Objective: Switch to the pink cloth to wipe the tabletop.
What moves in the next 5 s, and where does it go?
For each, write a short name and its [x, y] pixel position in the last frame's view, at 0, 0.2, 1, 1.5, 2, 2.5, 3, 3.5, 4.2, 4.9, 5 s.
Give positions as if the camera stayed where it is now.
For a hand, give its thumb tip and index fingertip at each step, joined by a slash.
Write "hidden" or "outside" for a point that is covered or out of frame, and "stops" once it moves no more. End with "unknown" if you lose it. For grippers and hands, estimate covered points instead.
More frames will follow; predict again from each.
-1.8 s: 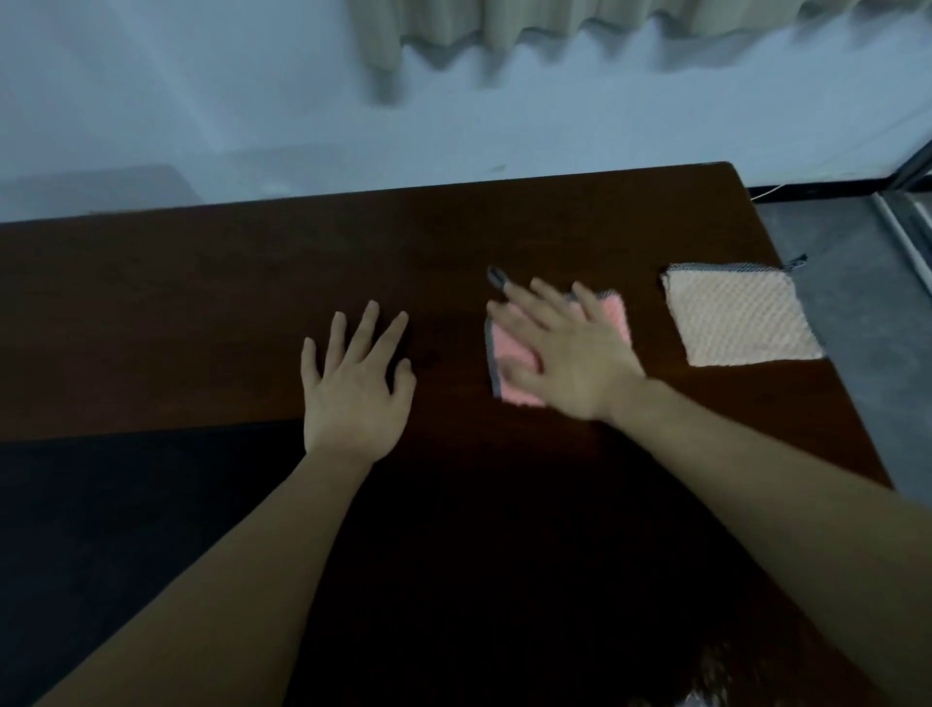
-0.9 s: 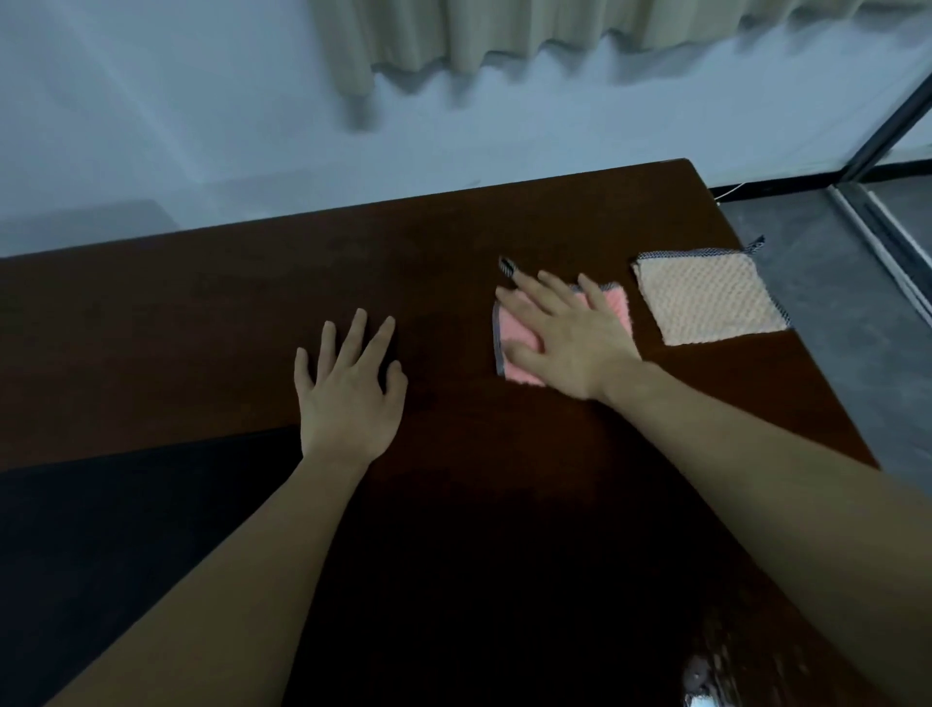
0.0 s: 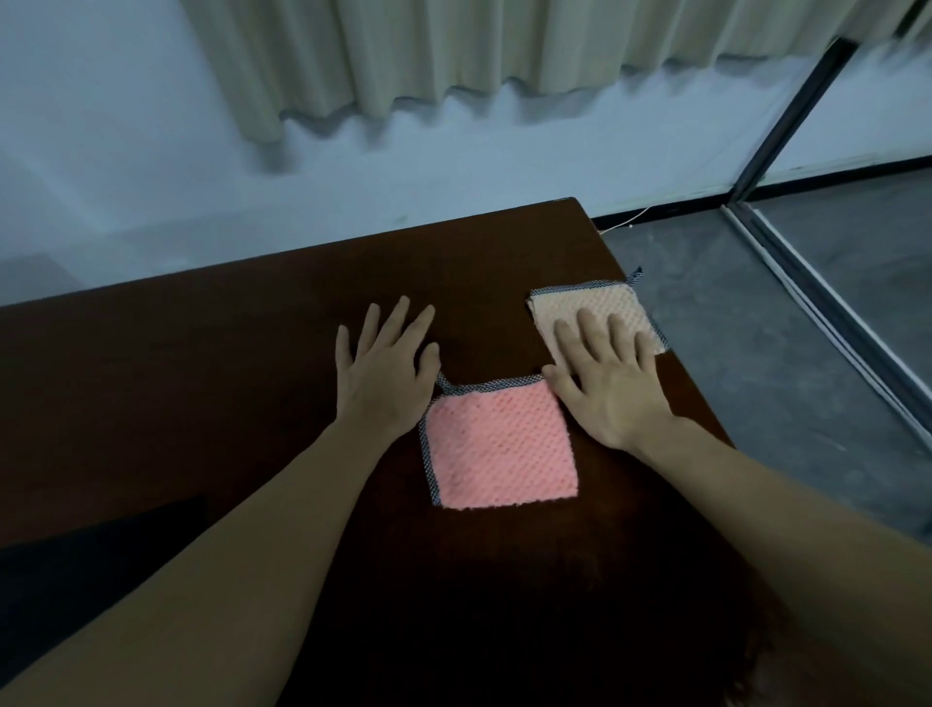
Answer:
pink cloth: [498, 445] [498, 445] [498, 445] [498, 449] [494, 439] [489, 357] [510, 396] [550, 432] [602, 402] [611, 349] [614, 356]
beige cloth: [596, 324] [589, 310] [557, 236] stops
left hand: [431, 342]/[426, 302] [434, 349]/[427, 309] [435, 347]/[427, 309] [430, 346]/[428, 313] [397, 380]/[395, 334] stops
right hand: [549, 363]/[563, 318] [542, 346]/[552, 304] [515, 270]/[528, 236] [477, 384]/[483, 329] [433, 450]/[438, 379] [437, 368]/[442, 311] [457, 408]/[456, 344] [501, 453]/[488, 384] [555, 419]/[546, 355] [567, 354]/[570, 300] [571, 361]/[573, 304]

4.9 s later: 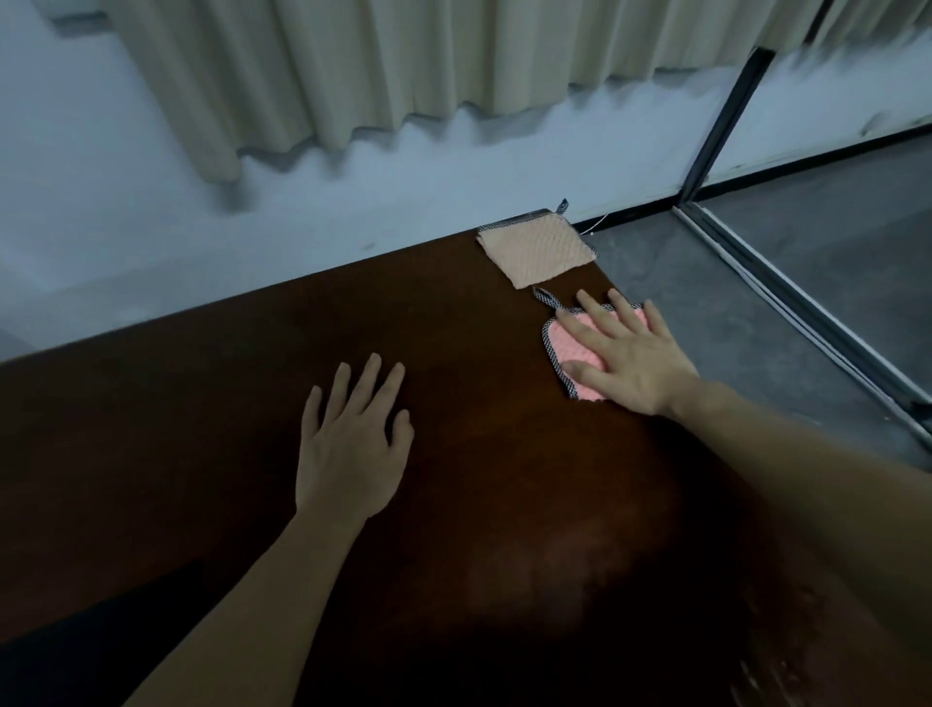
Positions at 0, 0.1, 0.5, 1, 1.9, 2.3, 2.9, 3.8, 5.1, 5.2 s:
pink cloth: [607, 351] [612, 357] [622, 384] [668, 521] [650, 540] [633, 467] [617, 584] [600, 550] [563, 471] [561, 451]
left hand: [403, 408]/[396, 357] [404, 406]/[396, 357] [401, 404]/[398, 360] [430, 465]/[428, 416] [437, 474]/[434, 421] [436, 466]/[433, 413] [437, 476]/[434, 422] [435, 475]/[432, 422] [365, 534]/[371, 475] [366, 533]/[374, 474]
right hand: [567, 361]/[560, 307] [573, 367]/[564, 311] [579, 391]/[575, 336] [619, 538]/[604, 461] [599, 559]/[586, 477] [590, 474]/[583, 408] [569, 614]/[551, 522] [544, 567]/[532, 491] [491, 472]/[498, 410] [488, 450]/[497, 393]

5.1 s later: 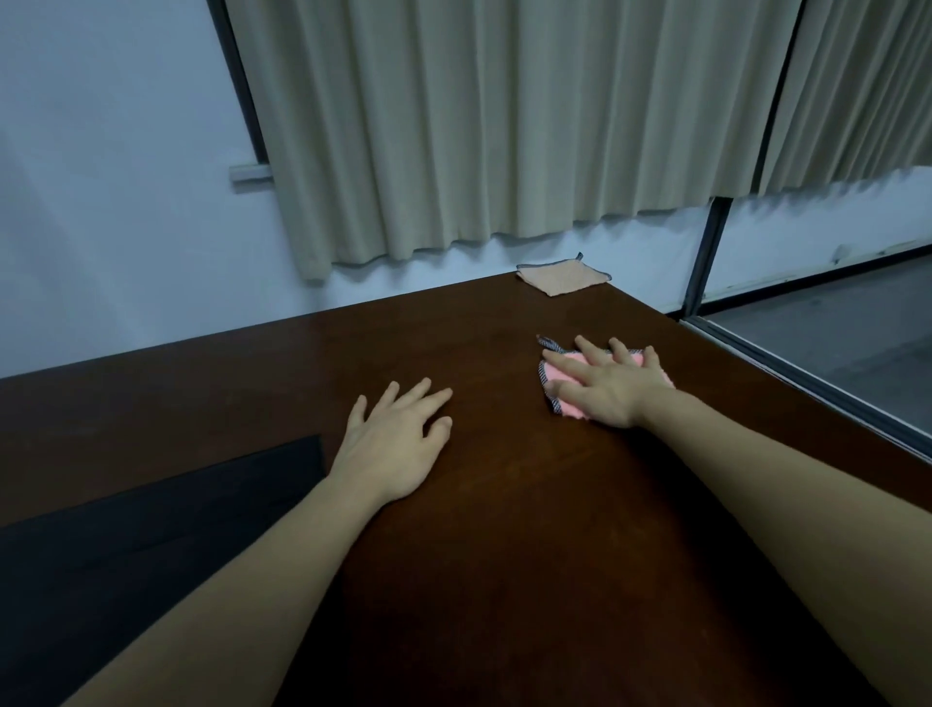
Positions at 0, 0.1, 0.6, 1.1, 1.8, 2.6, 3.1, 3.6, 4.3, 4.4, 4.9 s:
pink cloth: [603, 383] [599, 373] [585, 452] [572, 372] [560, 423] [539, 468] [518, 417] [488, 513] [465, 417] [463, 429] [445, 484]
left hand: [448, 412]/[450, 383] [449, 411]/[452, 382] [450, 412]/[451, 383] [449, 411]/[451, 381] [448, 410]/[450, 381] [357, 432]/[363, 399] [299, 466]/[308, 430] stops
right hand: [544, 381]/[545, 351] [540, 371]/[543, 344] [522, 466]/[505, 415] [516, 373]/[518, 342] [499, 428]/[493, 385] [465, 476]/[464, 422] [450, 421]/[460, 381] [414, 533]/[407, 468] [400, 427]/[409, 387] [395, 439]/[401, 397] [378, 498]/[373, 443]

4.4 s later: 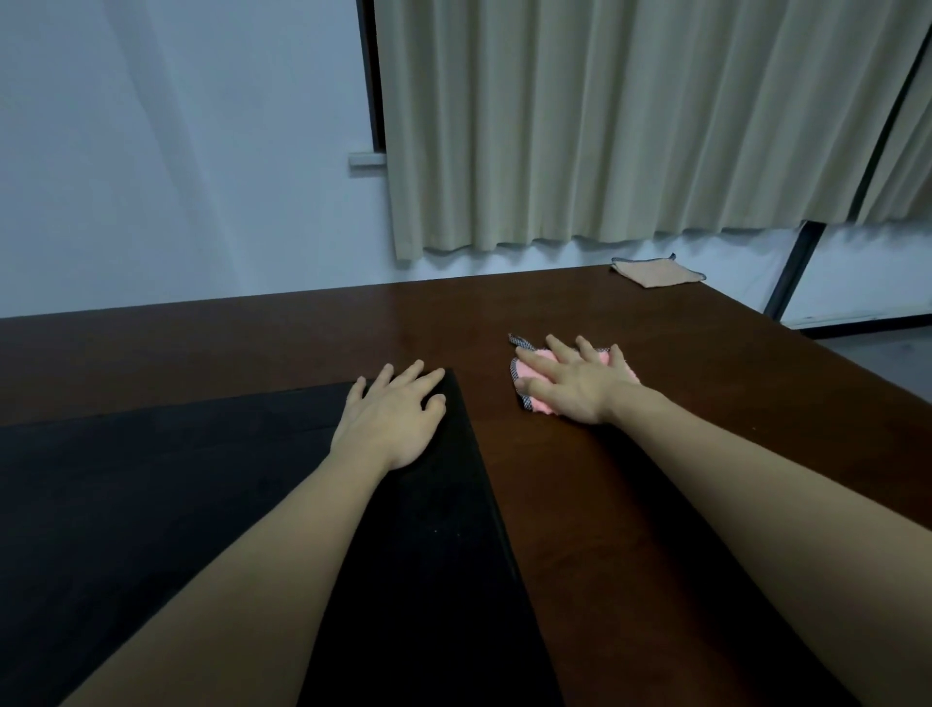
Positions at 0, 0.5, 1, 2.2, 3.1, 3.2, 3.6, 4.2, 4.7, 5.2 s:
pink cloth: [574, 380] [564, 417] [564, 412] [543, 408] [529, 410] [525, 394] [479, 464] [450, 408] [433, 427] [415, 438]
left hand: [437, 389]/[440, 364] [437, 389]/[439, 363] [436, 391]/[440, 364] [440, 388]/[443, 362] [407, 386]/[414, 355] [371, 394]/[383, 367] [316, 411]/[330, 387] stops
right hand: [517, 379]/[517, 350] [509, 418]/[499, 379] [505, 414]/[502, 377] [488, 409]/[482, 370] [468, 410]/[469, 372] [463, 397]/[468, 361] [410, 483]/[403, 426] [384, 418]/[391, 378] [371, 440]/[368, 394] [345, 450]/[352, 402]

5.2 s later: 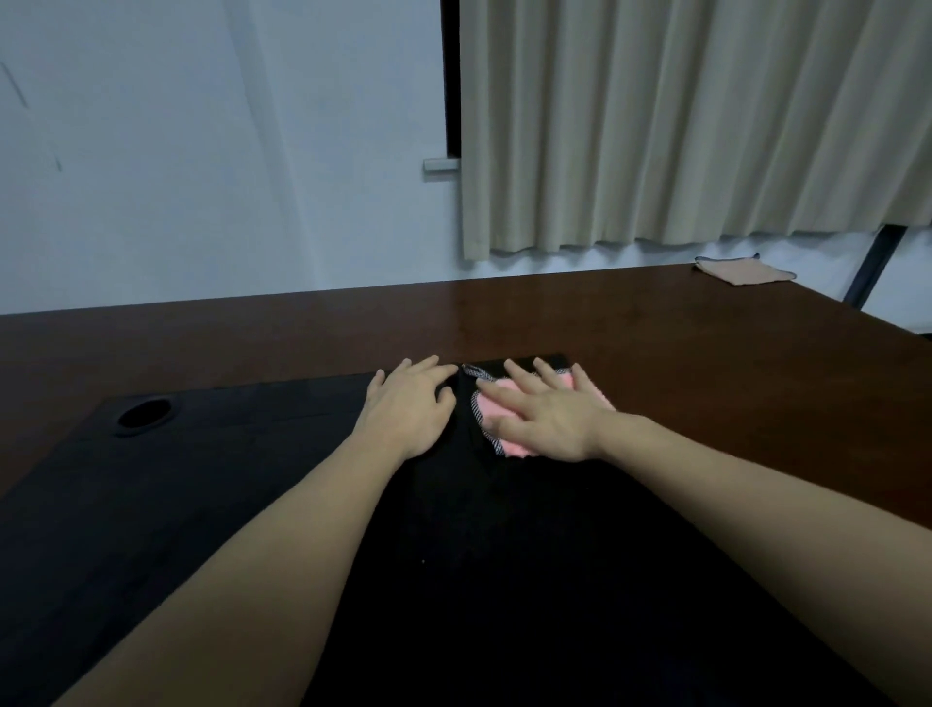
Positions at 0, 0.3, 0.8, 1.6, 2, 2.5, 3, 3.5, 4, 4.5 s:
pink cloth: [540, 413] [552, 415] [537, 418] [456, 415] [439, 415] [423, 449] [429, 427] [355, 415] [381, 477] [315, 415]
left hand: [446, 386]/[455, 361] [485, 377]/[496, 351] [588, 419]/[584, 379] [504, 412]/[504, 373] [488, 413]/[487, 373] [475, 448]/[477, 398] [483, 422]/[476, 382] [405, 410]/[401, 375] [431, 482]/[446, 425] [354, 409]/[354, 373]
right hand: [484, 419]/[479, 379] [592, 407]/[585, 373] [629, 405]/[619, 375] [545, 395]/[541, 370] [548, 396]/[544, 371] [550, 398]/[545, 371] [554, 399]/[546, 372] [552, 398]/[545, 371] [543, 398]/[544, 373] [404, 426]/[418, 393]

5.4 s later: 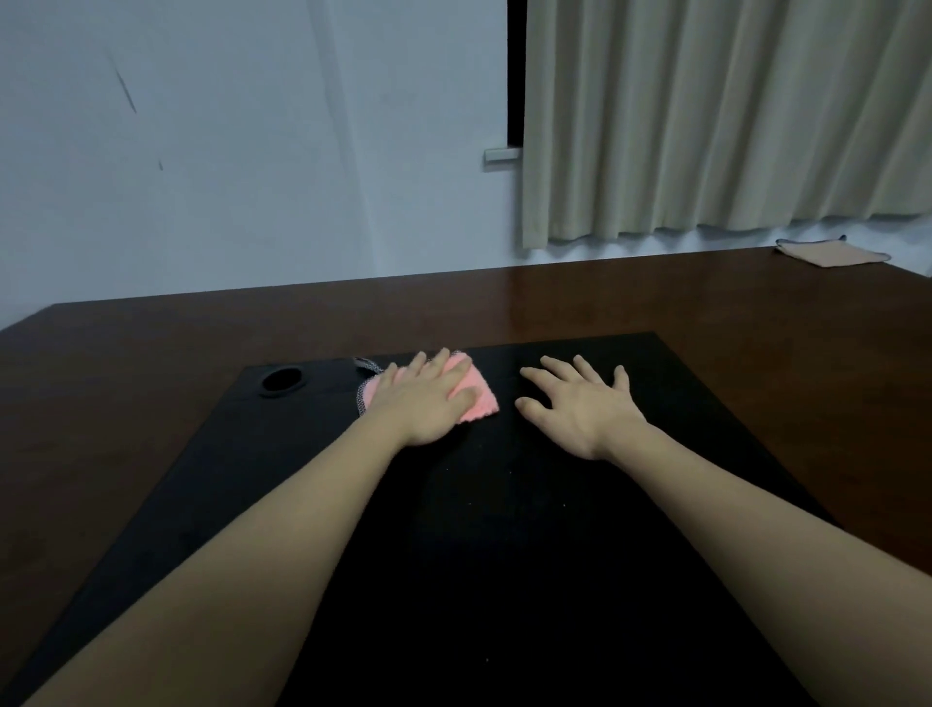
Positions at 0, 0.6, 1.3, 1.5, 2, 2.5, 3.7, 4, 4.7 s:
pink cloth: [428, 391] [397, 394] [365, 435] [364, 387] [368, 365] [369, 459] [328, 452] [342, 405] [305, 462]
left hand: [474, 388]/[470, 354] [441, 388]/[438, 355] [413, 435]/[428, 389] [409, 383]/[409, 350] [408, 362]/[408, 332] [420, 462]/[440, 411] [370, 456]/[391, 404] [380, 402]/[387, 364] [350, 466]/[373, 410]
right hand: [518, 395]/[523, 365] [518, 393]/[525, 363] [519, 394]/[524, 364] [520, 394]/[525, 364] [517, 393]/[522, 362] [517, 393]/[524, 364] [444, 390]/[457, 367] [430, 398]/[443, 372] [428, 398]/[441, 373]

